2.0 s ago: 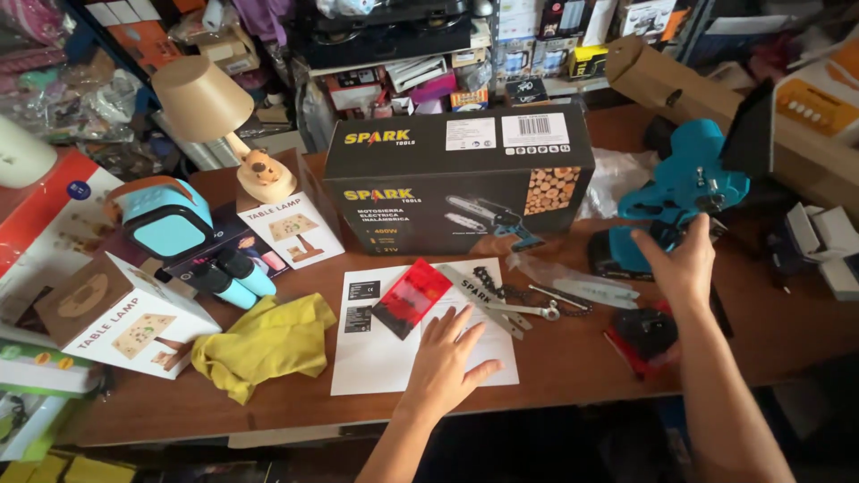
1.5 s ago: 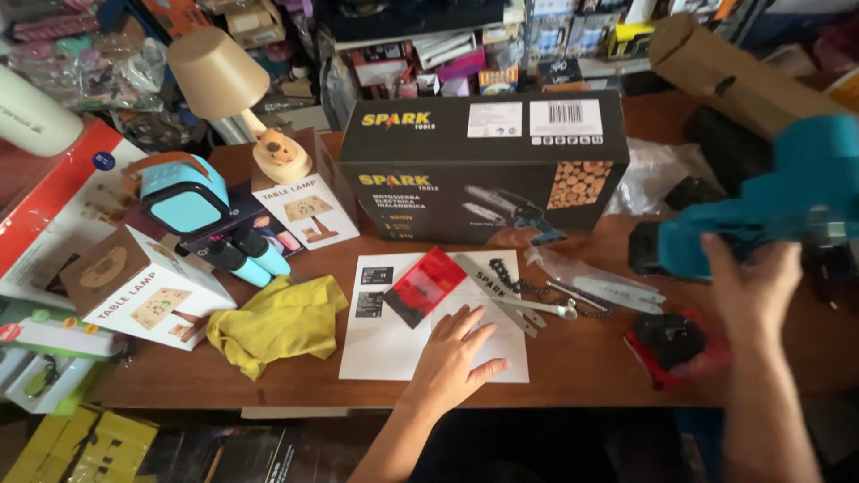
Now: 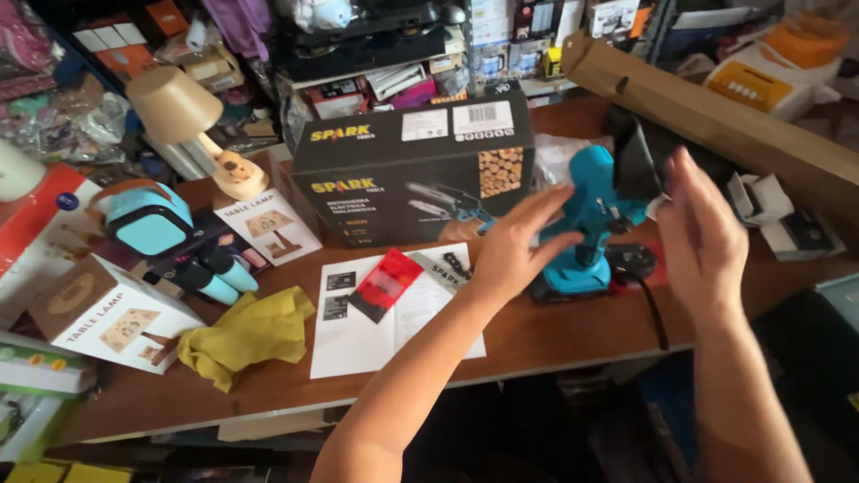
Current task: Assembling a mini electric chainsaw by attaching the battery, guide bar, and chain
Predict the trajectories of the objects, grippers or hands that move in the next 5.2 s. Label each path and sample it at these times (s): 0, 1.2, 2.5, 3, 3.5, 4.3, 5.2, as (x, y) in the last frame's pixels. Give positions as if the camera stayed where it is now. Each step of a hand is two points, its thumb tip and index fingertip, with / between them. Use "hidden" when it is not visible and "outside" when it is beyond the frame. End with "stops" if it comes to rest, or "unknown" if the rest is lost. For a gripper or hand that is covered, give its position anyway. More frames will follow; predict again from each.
teal mini chainsaw body: (591, 217) (591, 220) (540, 234) stops
black plastic side cover: (631, 260) (631, 260) (631, 260) (633, 259) (571, 339) (526, 261) (472, 340)
silver wrench: hidden (502, 286) hidden hidden (431, 296) stops
left hand: (578, 241)/(572, 190) (507, 302)/(509, 286) (461, 308)/(468, 295) (487, 303)/(491, 286) (557, 324)/(550, 266) (509, 260)/(487, 235) (510, 338)/(516, 306)
right hand: (671, 206)/(678, 165) (572, 260)/(594, 236) (600, 268)/(636, 224) (619, 276)/(661, 226) (568, 329)/(578, 273) (570, 263)/(605, 217) (528, 345)/(540, 298)

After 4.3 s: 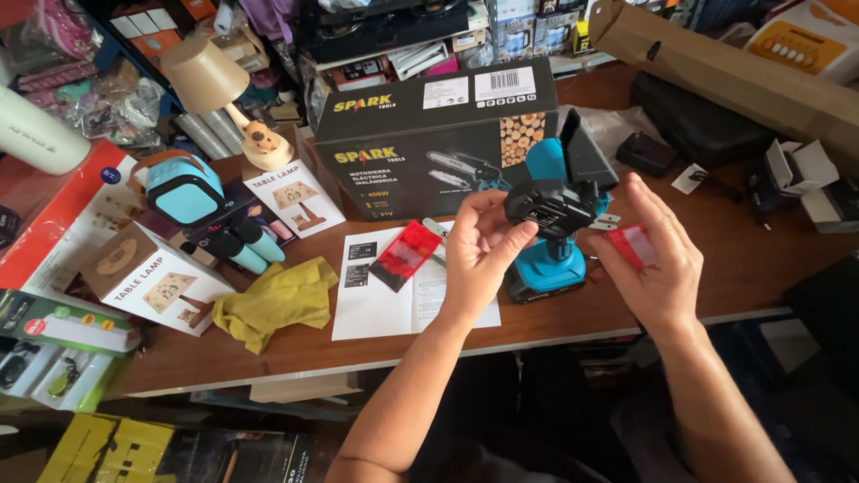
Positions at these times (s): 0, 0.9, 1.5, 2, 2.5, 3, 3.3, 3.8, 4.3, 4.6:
black plastic side cover: (548, 209) (525, 292) (538, 287) (549, 287) (553, 287) (555, 279) (598, 244) (599, 223) stops
left hand: (532, 230)/(510, 206) (531, 309)/(538, 275) (523, 307)/(521, 276) (536, 312)/(532, 280) (536, 310)/(533, 276) (532, 282)/(525, 248) (571, 244)/(569, 214) (585, 226)/(577, 199) (587, 227)/(586, 200) (587, 224)/(587, 200)
right hand: (594, 235)/(633, 186) (549, 318)/(563, 270) (578, 311)/(597, 272) (586, 309)/(605, 267) (586, 309)/(605, 265) (589, 306)/(602, 255) (610, 276)/(619, 254) (606, 253)/(626, 228) (606, 255)/(626, 230) (601, 251)/(618, 228)

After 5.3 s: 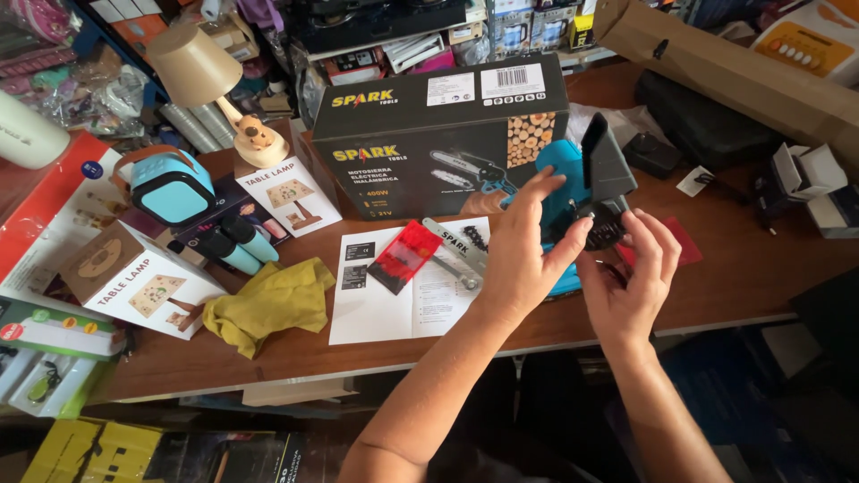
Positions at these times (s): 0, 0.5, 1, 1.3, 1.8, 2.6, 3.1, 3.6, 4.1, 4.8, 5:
teal mini chainsaw body: (570, 190) (571, 192) (572, 192) (568, 192) (449, 235) (439, 261) (572, 220) (603, 199) (605, 195) stops
black plastic side cover: (600, 224) (594, 218) (596, 213) (592, 207) (463, 240) (460, 280) (601, 233) (621, 221) stops
small silver nut: hidden hidden hidden hidden hidden hidden (655, 239) (640, 218) (639, 216) stops
left hand: (592, 221)/(559, 176) (589, 230)/(562, 170) (599, 234)/(552, 162) (599, 230)/(551, 159) (480, 254)/(399, 200) (480, 294)/(397, 228) (609, 246)/(541, 186) (631, 237)/(583, 177) (634, 238)/(592, 176) stops
right hand: (576, 242)/(630, 216) (586, 233)/(630, 210) (597, 227)/(640, 194) (594, 231)/(633, 183) (600, 281)/(598, 253) (541, 264)/(541, 259) (647, 242)/(663, 235) (628, 225)/(650, 223) (628, 220)/(640, 222) (632, 226)/(647, 211) (642, 219)/(645, 211)

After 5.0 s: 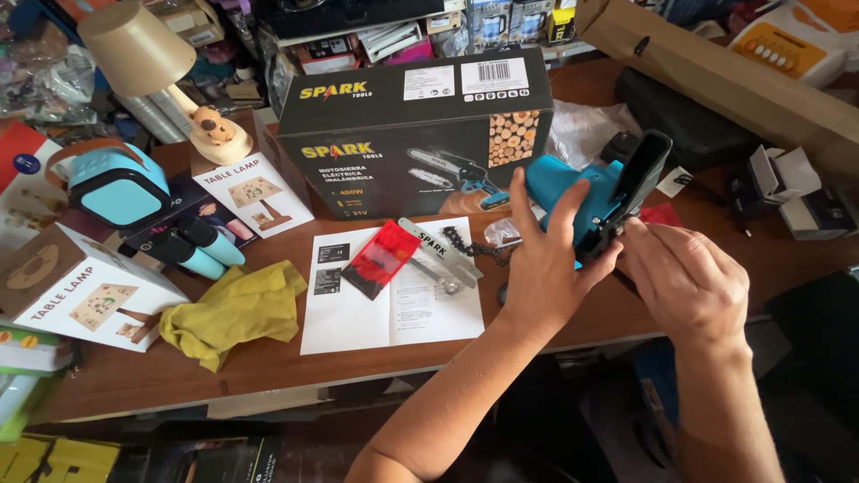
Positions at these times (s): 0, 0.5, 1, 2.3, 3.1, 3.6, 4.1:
small silver nut: (620, 228) (618, 224) (619, 225) (617, 230) hidden hidden (606, 218)
left hand: (621, 247)/(586, 186) (614, 253)/(580, 183) (616, 247)/(579, 182) (619, 249)/(581, 186) (612, 251)/(576, 188) (617, 258)/(578, 187) (610, 249)/(552, 158)
right hand: (629, 231)/(633, 224) (619, 228)/(643, 252) (628, 233)/(630, 232) (634, 228)/(633, 239) (616, 234)/(629, 223) (626, 232)/(628, 232) (652, 246)/(669, 240)

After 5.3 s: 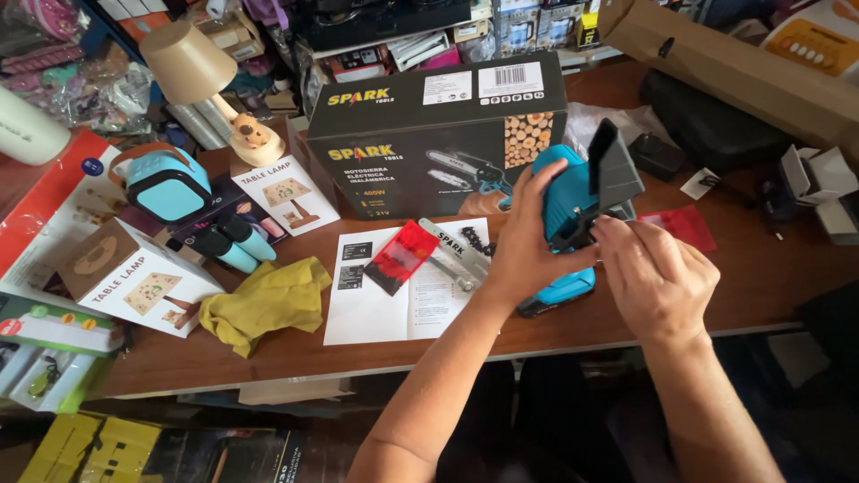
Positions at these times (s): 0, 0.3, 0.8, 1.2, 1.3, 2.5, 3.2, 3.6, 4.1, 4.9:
teal mini chainsaw body: (572, 208) (580, 204) (388, 236) (320, 271) (328, 272) (556, 199) (551, 198) (549, 197) (551, 199) (556, 198)
black plastic side cover: (582, 228) (590, 226) (385, 252) (333, 290) (341, 291) (582, 218) (576, 220) (575, 219) (578, 218) (584, 215)
thin metal screwdriver: hidden hidden (534, 246) (534, 246) (539, 245) (622, 230) (605, 228) (655, 239) (627, 247) (626, 227)
small silver nut: hidden hidden (364, 249) (309, 295) (319, 296) hidden hidden hidden hidden hidden
left hand: (599, 250)/(564, 165) (605, 248)/(567, 163) (413, 264)/(357, 211) (365, 304)/(268, 243) (384, 299)/(294, 234) (591, 239)/(539, 165) (588, 236)/(530, 167) (591, 236)/(531, 167) (592, 238)/(534, 167) (593, 235)/(539, 163)
right hand: (599, 224)/(605, 221) (610, 224)/(615, 214) (664, 270)/(662, 263) (538, 259)/(528, 251) (535, 253)/(525, 246) (621, 230)/(626, 229) (599, 234)/(620, 227) (655, 255)/(635, 252) (638, 254)/(623, 246) (624, 229)/(633, 220)

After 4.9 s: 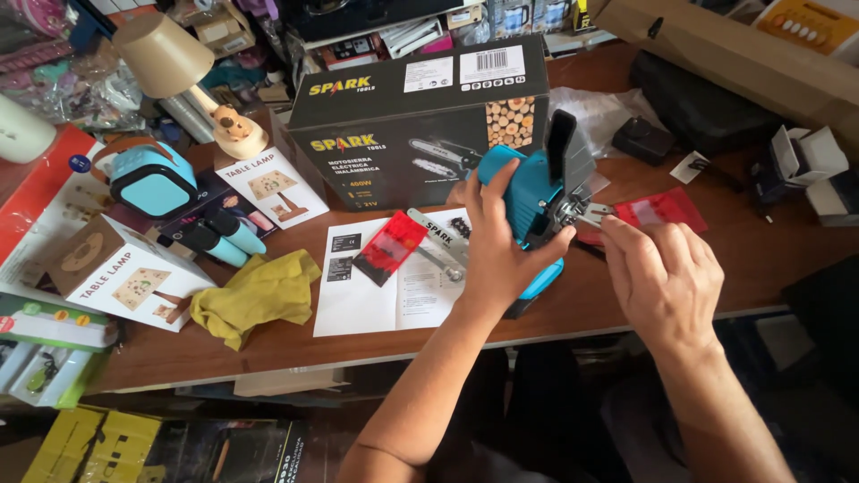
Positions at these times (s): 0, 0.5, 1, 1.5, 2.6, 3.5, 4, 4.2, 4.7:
teal mini chainsaw body: (534, 197) (532, 197) (533, 196) (542, 203) (539, 199) (542, 200) (544, 202) stops
thin metal screwdriver: (600, 228) (597, 224) (594, 224) (628, 211) (609, 197) (616, 198) (621, 187) stops
right hand: (604, 228)/(613, 219) (609, 221)/(611, 219) (602, 224)/(600, 217) (641, 218)/(643, 205) (622, 198)/(621, 194) (632, 202)/(624, 200) (621, 174)/(648, 190) (643, 166)/(652, 192) (617, 190)/(650, 215)

